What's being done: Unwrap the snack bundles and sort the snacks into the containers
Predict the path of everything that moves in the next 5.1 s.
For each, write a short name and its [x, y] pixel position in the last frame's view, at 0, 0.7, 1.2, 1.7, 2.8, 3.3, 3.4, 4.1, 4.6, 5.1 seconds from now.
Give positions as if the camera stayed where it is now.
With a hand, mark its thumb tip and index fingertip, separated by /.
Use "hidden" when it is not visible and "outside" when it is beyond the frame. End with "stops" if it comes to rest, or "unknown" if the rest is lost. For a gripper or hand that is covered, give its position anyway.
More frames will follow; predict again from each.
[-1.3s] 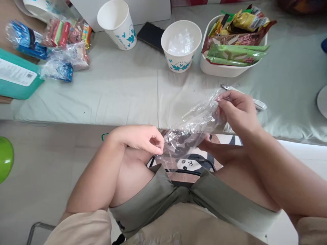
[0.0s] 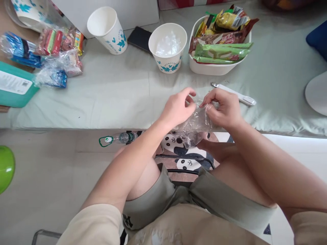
clear plastic wrapper: [195, 124] [204, 119] [200, 119] [196, 119] [189, 109] [196, 97] [199, 97] [204, 100] [200, 105] [195, 108]
left hand: [191, 105]/[196, 98] [190, 94]/[193, 94] [194, 112]/[196, 87] [190, 98]/[190, 91] [184, 84]/[187, 68] [175, 59]/[171, 53] [173, 61]/[176, 62] [194, 102]/[196, 98] [192, 96]/[191, 94] [180, 95]/[188, 96]
right hand: [208, 107]/[205, 107] [214, 98]/[225, 112] [216, 89]/[210, 106] [206, 93]/[205, 107] [202, 103]/[208, 101] [201, 94]/[208, 97] [206, 88]/[213, 93] [208, 94]/[208, 91] [208, 95]/[211, 96] unknown

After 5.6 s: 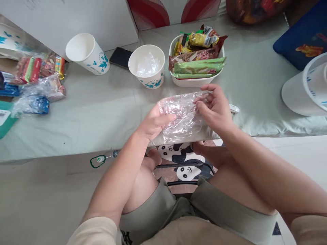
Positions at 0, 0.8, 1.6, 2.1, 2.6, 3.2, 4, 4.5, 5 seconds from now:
clear plastic wrapper: [182, 118] [182, 107] [181, 118] [181, 112] [176, 100] [151, 63] [166, 40] [242, 10] [243, 6]
leaf-print paper cup holding wrappers: [147, 66] [147, 66] [147, 66] [147, 66] [147, 66] [151, 63] [166, 41] [243, 8] [246, 1]
white tub of snack bars: [197, 60] [197, 60] [197, 60] [197, 60] [197, 60] [197, 60] [212, 49] [255, 55] [254, 52]
brown bowl of assorted snacks: [255, 9] [255, 9] [255, 9] [255, 9] [255, 9] [255, 9] [255, 9] [255, 9] outside
left hand: [175, 113]/[175, 102] [173, 111]/[172, 103] [170, 119]/[175, 105] [185, 116]/[185, 105] [172, 99]/[165, 95] [151, 77]/[150, 72] [168, 60]/[166, 57] [227, 30]/[231, 20] outside
right hand: [193, 103]/[201, 90] [188, 114]/[188, 106] [187, 117]/[187, 109] [189, 119]/[183, 120] [179, 107]/[182, 101] [185, 101]/[182, 95] [211, 77]/[211, 76] [241, 83]/[242, 86] [242, 79]/[239, 84]

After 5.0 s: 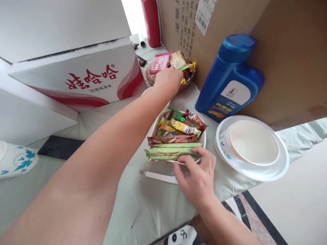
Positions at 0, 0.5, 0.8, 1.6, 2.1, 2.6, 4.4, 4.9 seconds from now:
clear plastic wrapper: [159, 100] [158, 99] [158, 99] [165, 79] [174, 73] [174, 73] [163, 63] [94, 86]
leaf-print paper cup holding wrappers: [147, 93] [147, 93] [147, 93] [164, 82] [174, 75] [174, 75] [162, 65] [98, 92]
white tub of snack bars: [177, 137] [175, 132] [176, 131] [170, 120] [172, 107] [177, 102] [169, 87] [129, 120]
brown bowl of assorted snacks: [170, 69] [162, 62] [161, 55] [157, 54] stops
left hand: [178, 85]/[180, 84] [167, 73]/[165, 62] [169, 66]/[163, 58] [158, 91]/[161, 88] [150, 113]/[154, 103] [157, 112]/[159, 111] [158, 62]/[161, 67] [77, 192]/[87, 198]
right hand: [178, 160]/[178, 162] [176, 158]/[175, 161] [177, 158]/[176, 160] [175, 151]/[171, 142] [170, 136]/[179, 121] [167, 138]/[174, 122] [169, 114]/[172, 93] [79, 229]/[97, 235]

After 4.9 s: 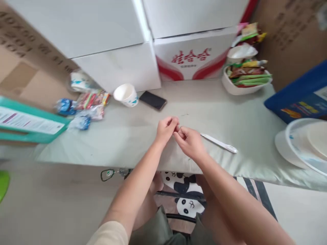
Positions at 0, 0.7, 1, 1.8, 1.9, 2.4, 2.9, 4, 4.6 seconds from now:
empty leaf-print paper cup: [126, 95] [126, 95] [128, 102] [128, 113] stops
clear plastic bowl: hidden [78, 85] [78, 85] [78, 85] [78, 85] [77, 86] [80, 84] hidden [153, 133]
leaf-print paper bowl: hidden [79, 86] [79, 86] [79, 86] [79, 86] [78, 87] [81, 84] hidden [148, 134]
left hand: [182, 115]/[179, 123] [119, 122]/[122, 121] [116, 120]/[120, 118] [88, 128]/[94, 116] [89, 128]/[95, 116] [90, 128]/[95, 118] [92, 128]/[97, 119] [80, 131]/[91, 123] [131, 130]/[133, 118]
right hand: [176, 134]/[185, 140] [123, 111]/[118, 103] [124, 110]/[127, 112] [93, 113]/[92, 113] [92, 107]/[89, 108] [92, 94]/[88, 93] [87, 93]/[92, 93] unknown

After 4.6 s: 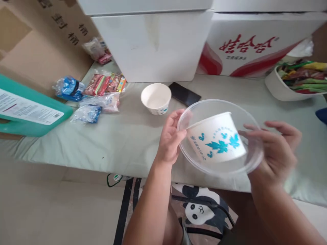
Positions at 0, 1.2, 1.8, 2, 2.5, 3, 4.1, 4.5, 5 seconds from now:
empty leaf-print paper cup: [156, 99] [156, 99] [156, 99] [156, 99] [189, 70] outside outside hidden hidden
clear plastic bowl: [220, 138] [240, 114] [251, 108] stops
leaf-print paper bowl: [216, 140] outside [218, 123] stops
left hand: [188, 131]/[183, 113] [232, 124]/[228, 119] [211, 128]/[199, 118] [186, 116]/[174, 106] [196, 108]/[188, 109] outside outside/[298, 171] [178, 125]/[179, 136] [105, 131]/[111, 124]

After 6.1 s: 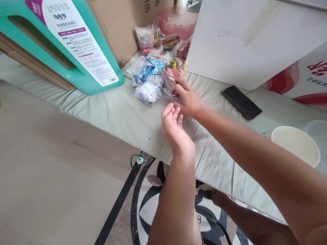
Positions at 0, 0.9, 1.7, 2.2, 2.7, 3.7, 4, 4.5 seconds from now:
pink wrapped snack bundle: [174, 97] [203, 122] stops
red snack bar bundle: [173, 78] [194, 98] stops
orange and brown snack bundle: [179, 69] [202, 89] stops
light blue wrapped snack bundle: [157, 67] [148, 68] [171, 86] [229, 102] outside hidden outside outside
pale green wrapped snack bundle: [161, 55] [161, 55] [182, 75] [178, 73] stops
left hand: [167, 113]/[172, 103] [161, 111]/[166, 102] [166, 109]/[169, 113] [179, 107]/[185, 112] [286, 104]/[282, 119] [316, 202]/[314, 202] [301, 200]/[299, 189] [291, 188]/[295, 184]
right hand: [173, 102]/[169, 92] [148, 86]/[144, 68] [170, 92]/[171, 80] unknown

